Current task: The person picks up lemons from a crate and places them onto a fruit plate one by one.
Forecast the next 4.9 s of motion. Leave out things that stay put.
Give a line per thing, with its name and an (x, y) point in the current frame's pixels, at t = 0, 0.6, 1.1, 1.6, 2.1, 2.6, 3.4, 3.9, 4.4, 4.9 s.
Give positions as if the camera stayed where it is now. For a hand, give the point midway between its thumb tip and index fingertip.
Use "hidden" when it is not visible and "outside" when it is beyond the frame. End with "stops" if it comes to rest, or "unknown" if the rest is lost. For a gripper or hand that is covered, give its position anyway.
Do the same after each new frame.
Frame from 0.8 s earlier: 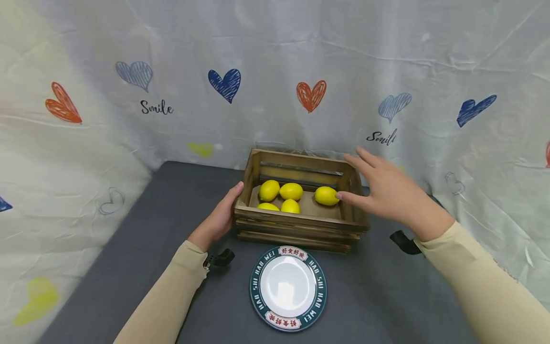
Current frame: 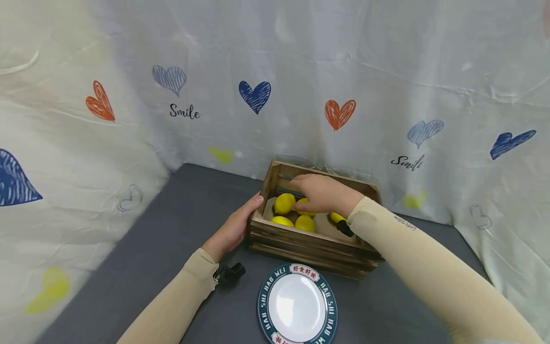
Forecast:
yellow lemon: (284, 204) (281, 205) (280, 206) (288, 200) (319, 211) (326, 253) (305, 289) stops
right hand: (287, 197) (277, 210) (276, 207) (283, 202) (313, 215) (319, 258) (301, 291) (299, 291) (301, 282) (304, 225)

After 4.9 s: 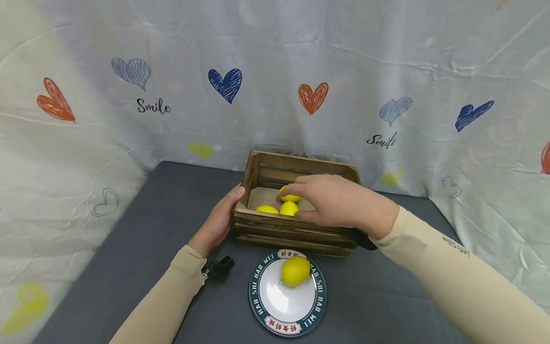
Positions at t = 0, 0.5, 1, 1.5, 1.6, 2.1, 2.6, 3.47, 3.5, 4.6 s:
yellow lemon: (326, 200) (326, 200) (326, 200) (329, 205) (329, 206) (327, 207) (323, 200) (331, 207) (332, 209) (310, 297)
right hand: (287, 210) (296, 196) (308, 194) (313, 198) (315, 200) (323, 208) (316, 199) (324, 212) (325, 214) (307, 301)

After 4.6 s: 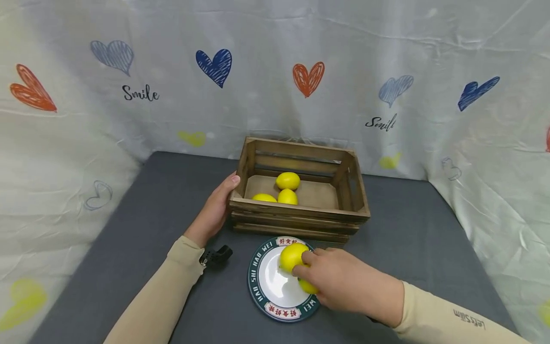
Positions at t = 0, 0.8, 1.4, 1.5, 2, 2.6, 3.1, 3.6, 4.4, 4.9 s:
yellow lemon: (308, 284) (302, 295) (306, 288) stops
right hand: (306, 287) (300, 298) (299, 246) (298, 233) (292, 186) (284, 180) (281, 183) (280, 185) (282, 181) (291, 187)

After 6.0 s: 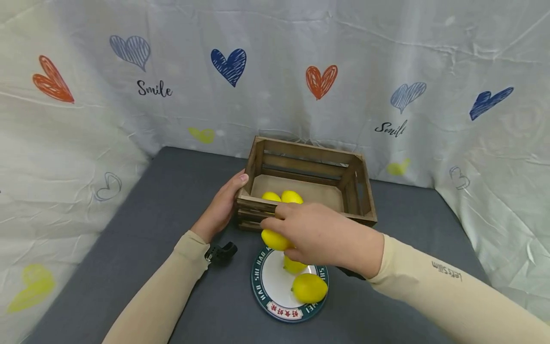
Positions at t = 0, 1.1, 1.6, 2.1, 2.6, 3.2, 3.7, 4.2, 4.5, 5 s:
yellow lemon: (277, 238) (268, 264) stops
yellow lemon: (291, 198) (291, 198) (291, 198) (291, 198) (291, 198) (287, 196) (286, 195) (290, 195) (300, 184) (321, 183)
right hand: (274, 242) (264, 266) (275, 218) (290, 180) (287, 186) (281, 201) (282, 201) (288, 200) (294, 190) (313, 190)

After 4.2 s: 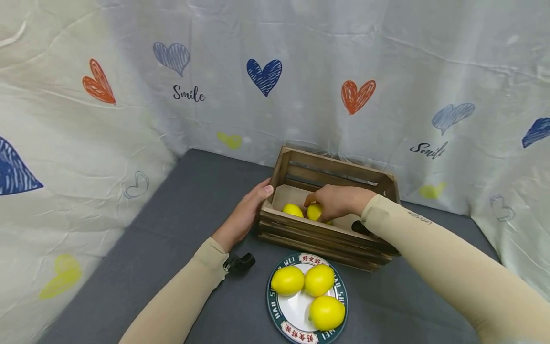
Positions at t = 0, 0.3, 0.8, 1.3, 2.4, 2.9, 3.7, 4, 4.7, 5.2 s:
yellow lemon: (315, 211) (326, 201) (349, 203) (358, 223) (292, 322) (286, 325) (290, 311) stops
right hand: (310, 215) (318, 205) (339, 208) (344, 227) (287, 325) (285, 332) (285, 310) (292, 267) (301, 194) (288, 207)

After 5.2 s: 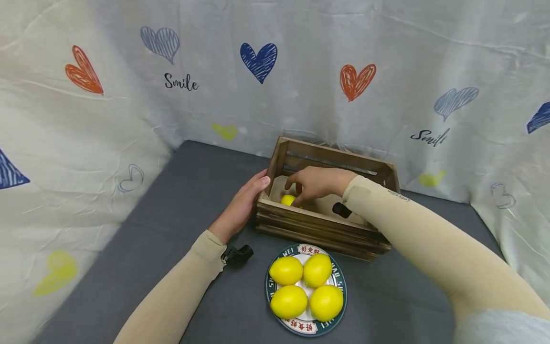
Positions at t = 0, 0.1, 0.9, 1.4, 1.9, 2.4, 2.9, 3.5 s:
yellow lemon: (289, 201) (289, 200) (288, 201) (305, 193) (338, 199) (359, 207) (343, 256) (340, 281)
right hand: (287, 198) (285, 200) (283, 206) (296, 197) (326, 202) (343, 212) (327, 263) (331, 287)

